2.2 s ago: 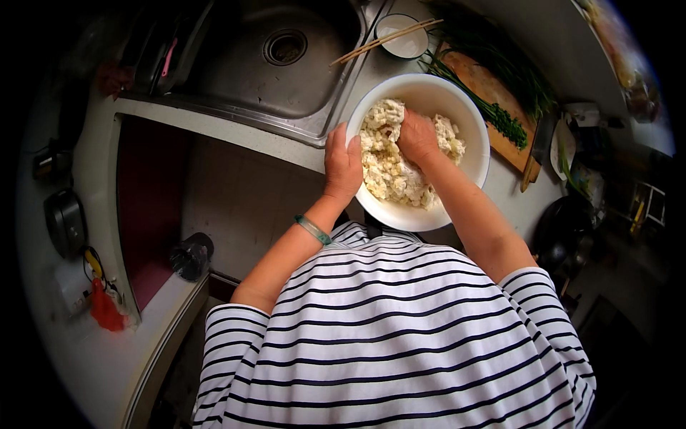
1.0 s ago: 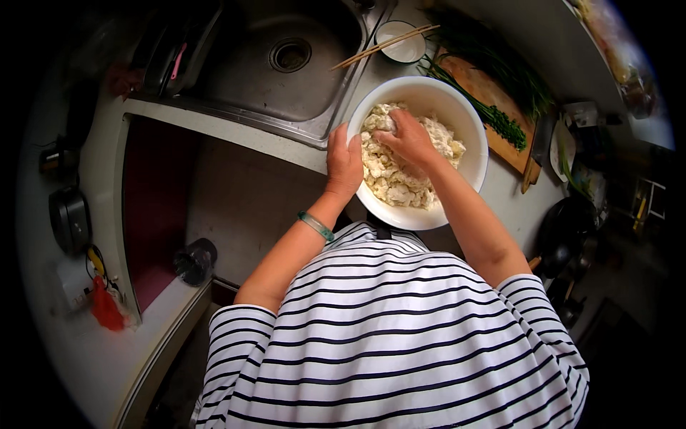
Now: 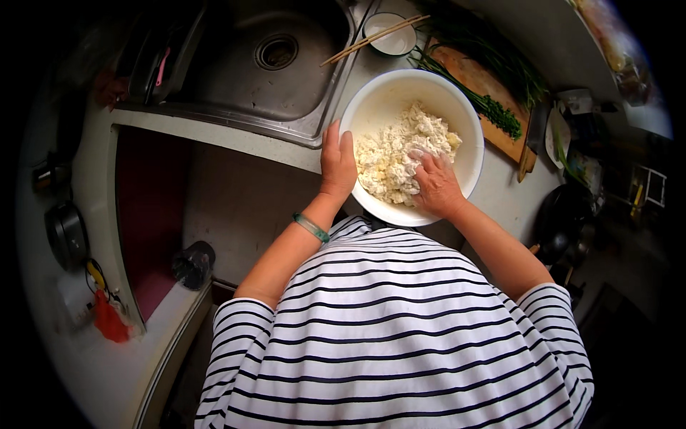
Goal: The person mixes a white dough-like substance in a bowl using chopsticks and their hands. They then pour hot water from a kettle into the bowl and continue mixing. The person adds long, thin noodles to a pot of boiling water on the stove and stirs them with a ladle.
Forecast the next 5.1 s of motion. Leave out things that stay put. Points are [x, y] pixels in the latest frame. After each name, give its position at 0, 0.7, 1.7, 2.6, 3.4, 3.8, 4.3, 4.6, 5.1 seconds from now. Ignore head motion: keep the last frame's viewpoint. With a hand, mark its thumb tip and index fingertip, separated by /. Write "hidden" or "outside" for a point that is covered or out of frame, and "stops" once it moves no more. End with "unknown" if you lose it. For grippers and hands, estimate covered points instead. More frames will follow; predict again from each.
right hand: [417, 192]/[417, 174] [396, 149]/[387, 134] [364, 138]/[366, 125] [370, 113]/[371, 109] [446, 143]/[449, 137] [409, 99]/[401, 111] [391, 184]/[397, 160] [384, 166]/[394, 133] [396, 150]/[407, 120]

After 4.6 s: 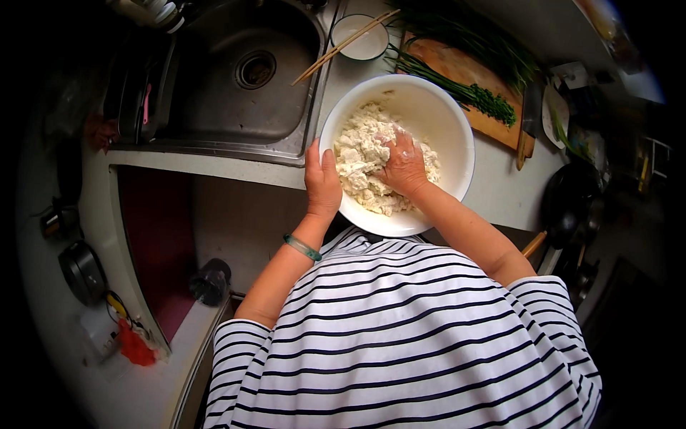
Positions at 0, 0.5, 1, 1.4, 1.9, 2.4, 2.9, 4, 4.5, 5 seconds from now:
right hand: [375, 171]/[380, 137] [383, 155]/[390, 122] [372, 107]/[375, 106] [382, 169]/[385, 151] [383, 138]/[387, 124] [381, 143]/[389, 131] [368, 151]/[380, 129] [341, 154]/[348, 144] [397, 180]/[403, 162] [358, 131]/[369, 119]

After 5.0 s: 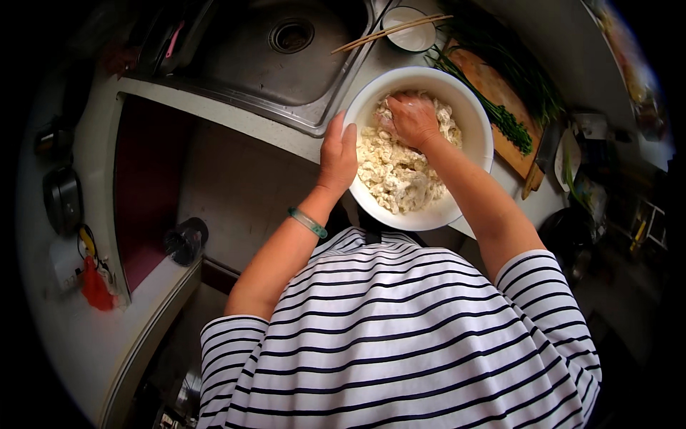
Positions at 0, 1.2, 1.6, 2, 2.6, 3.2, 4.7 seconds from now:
crumbly white dough: [405, 156] [416, 150] [409, 148] [414, 143] [414, 146] [412, 148] [404, 157]
left hand: [352, 127]/[348, 110] [352, 121]/[345, 105] [352, 120]/[347, 104] [350, 117]/[346, 101] [352, 122]/[346, 106] [377, 123]/[368, 98] [398, 137]/[413, 112]
right hand: [381, 119]/[395, 110] [416, 194]/[406, 177] [375, 153]/[371, 138] [365, 160]/[366, 152] [388, 175]/[387, 164] [436, 154]/[445, 132] [423, 118]/[435, 120]

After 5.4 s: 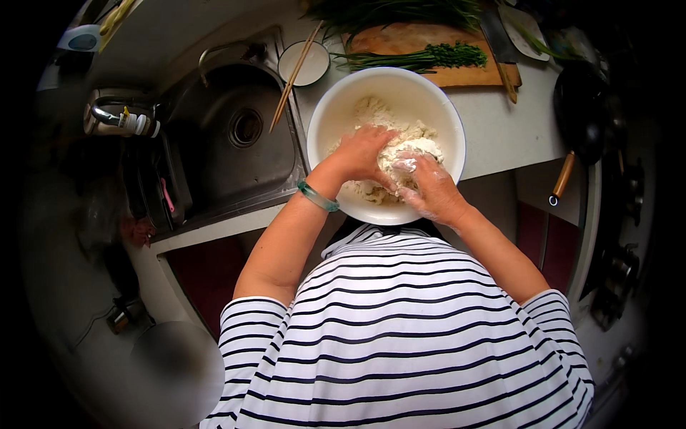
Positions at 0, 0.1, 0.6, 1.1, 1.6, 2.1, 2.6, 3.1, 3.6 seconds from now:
left hand: [387, 179]/[392, 132] [388, 188]/[394, 144] [368, 142]/[374, 126] [374, 179]/[377, 136] [368, 155]/[373, 138] [368, 155]/[355, 120] [348, 128]/[335, 139] [395, 193]/[376, 151] [376, 154]/[354, 131]
right hand: [404, 193]/[400, 163] [407, 185]/[407, 141] [404, 141]/[396, 126] [413, 172]/[401, 137] [403, 149]/[395, 137] [405, 144]/[394, 116] [343, 108]/[352, 122] [395, 171]/[394, 157] [361, 121]/[370, 121]

